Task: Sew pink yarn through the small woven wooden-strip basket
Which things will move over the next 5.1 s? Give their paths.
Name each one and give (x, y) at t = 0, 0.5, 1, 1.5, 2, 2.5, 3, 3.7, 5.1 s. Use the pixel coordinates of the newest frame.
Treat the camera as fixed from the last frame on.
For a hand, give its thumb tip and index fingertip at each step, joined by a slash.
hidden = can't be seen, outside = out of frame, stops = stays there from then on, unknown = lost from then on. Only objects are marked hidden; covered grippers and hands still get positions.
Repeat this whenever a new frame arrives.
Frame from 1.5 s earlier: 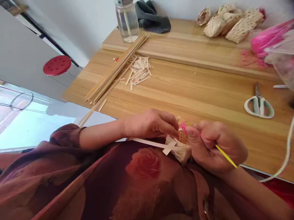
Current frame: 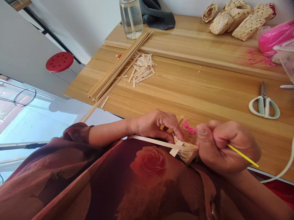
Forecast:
small woven wooden-strip basket: (185, 149) (191, 152) (195, 149) (196, 150) (195, 142) (195, 140) (198, 143) (202, 150) (181, 147)
yellow plastic needle: (240, 153) (251, 152) (251, 137) (252, 138) (246, 128) (245, 124) (245, 124) (250, 127) (222, 121)
pink yarn strand: (189, 128) (197, 133) (200, 131) (202, 134) (197, 126) (198, 125) (200, 127) (204, 133) (184, 129)
left hand: (178, 148)/(182, 143) (185, 150)/(187, 148) (189, 153)/(192, 143) (188, 142)/(195, 143) (188, 140)/(189, 137) (192, 139)/(193, 133) (191, 141)/(191, 139) (191, 144)/(196, 144) (181, 145)/(180, 142)
right hand: (195, 127)/(220, 150) (204, 127)/(228, 150) (210, 121)/(227, 139) (213, 122)/(230, 140) (209, 115)/(226, 132) (211, 112)/(224, 128) (214, 113)/(225, 126) (219, 118)/(229, 130) (191, 113)/(206, 126)

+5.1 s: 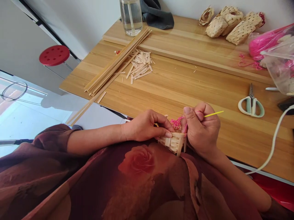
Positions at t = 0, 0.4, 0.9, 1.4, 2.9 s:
small woven wooden-strip basket: (174, 140) (176, 143) (179, 146) (180, 140) (184, 91)
yellow plastic needle: (211, 114) (218, 119) (217, 120) (215, 118) (169, 122)
pink yarn strand: (177, 123) (179, 124) (182, 125) (184, 125) (184, 91)
left hand: (174, 137)/(173, 135) (178, 141)/(177, 139) (183, 144)/(177, 143) (185, 137)/(178, 139) (187, 98)/(181, 99)
right hand: (184, 107)/(197, 120) (189, 110)/(201, 123) (188, 112)/(201, 125) (180, 118)/(205, 125) (171, 115)/(169, 116)

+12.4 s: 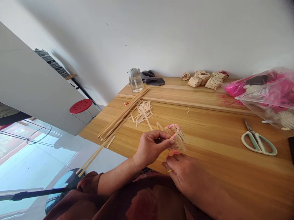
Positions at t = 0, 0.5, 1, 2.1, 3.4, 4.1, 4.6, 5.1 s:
small woven wooden-strip basket: (175, 136) (174, 136) (175, 139) (169, 137) (175, 149) (167, 159) (173, 142) (173, 141)
yellow plastic needle: (171, 170) (186, 154) (178, 149) (178, 152) (180, 147) (193, 153) (204, 157) (186, 160)
pink yarn strand: (175, 153) (185, 163) (186, 174) (181, 172) (186, 173) (182, 167) (179, 164) (174, 162)
left hand: (178, 143)/(170, 141) (173, 138)/(166, 138) (173, 142)/(167, 141) (173, 153)/(176, 151) (180, 172)/(176, 173) (168, 165)/(165, 161) (177, 147)/(170, 145) (178, 145)/(169, 143)
right hand: (169, 166)/(169, 168) (192, 166)/(186, 162) (189, 156)/(186, 159) (178, 152)/(176, 155) (183, 150)/(180, 152) unknown

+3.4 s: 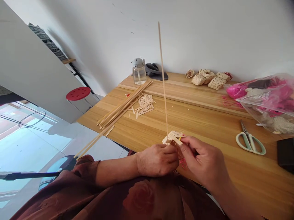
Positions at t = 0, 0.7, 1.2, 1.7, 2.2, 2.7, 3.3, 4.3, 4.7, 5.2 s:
small woven wooden-strip basket: (174, 141) (166, 149) (174, 134) (173, 133) (179, 135) (183, 134) (173, 151) (170, 172) (172, 175) (171, 169)
yellow plastic needle: (180, 139) (192, 144) (202, 149) (185, 151) (194, 160) (185, 169) (191, 149) (207, 127) (185, 117) (194, 114)
pink yarn strand: (183, 163) (180, 157) (177, 154) (172, 152) (178, 151) (180, 151) (183, 152) (181, 140) (173, 139) (175, 138)
left hand: (177, 162)/(172, 163) (167, 154)/(164, 151) (178, 138)/(170, 136) (179, 136)/(170, 135) (184, 139)/(174, 137) (188, 140)/(177, 139) (179, 151)/(172, 150) (176, 172)/(174, 169) (180, 174)/(177, 174) (181, 166)/(173, 166)

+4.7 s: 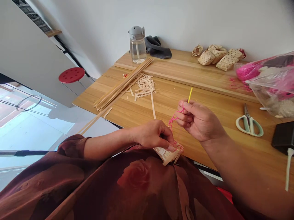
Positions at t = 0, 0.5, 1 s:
small woven wooden-strip basket: (170, 153) (169, 147) (176, 122)
yellow plastic needle: (190, 96) (202, 90) (152, 149)
left hand: (178, 152)/(174, 152) (179, 145)/(171, 145) (185, 120)/(173, 121)
right hand: (180, 103)/(187, 110) (185, 102)/(188, 108) (157, 147)/(157, 151)

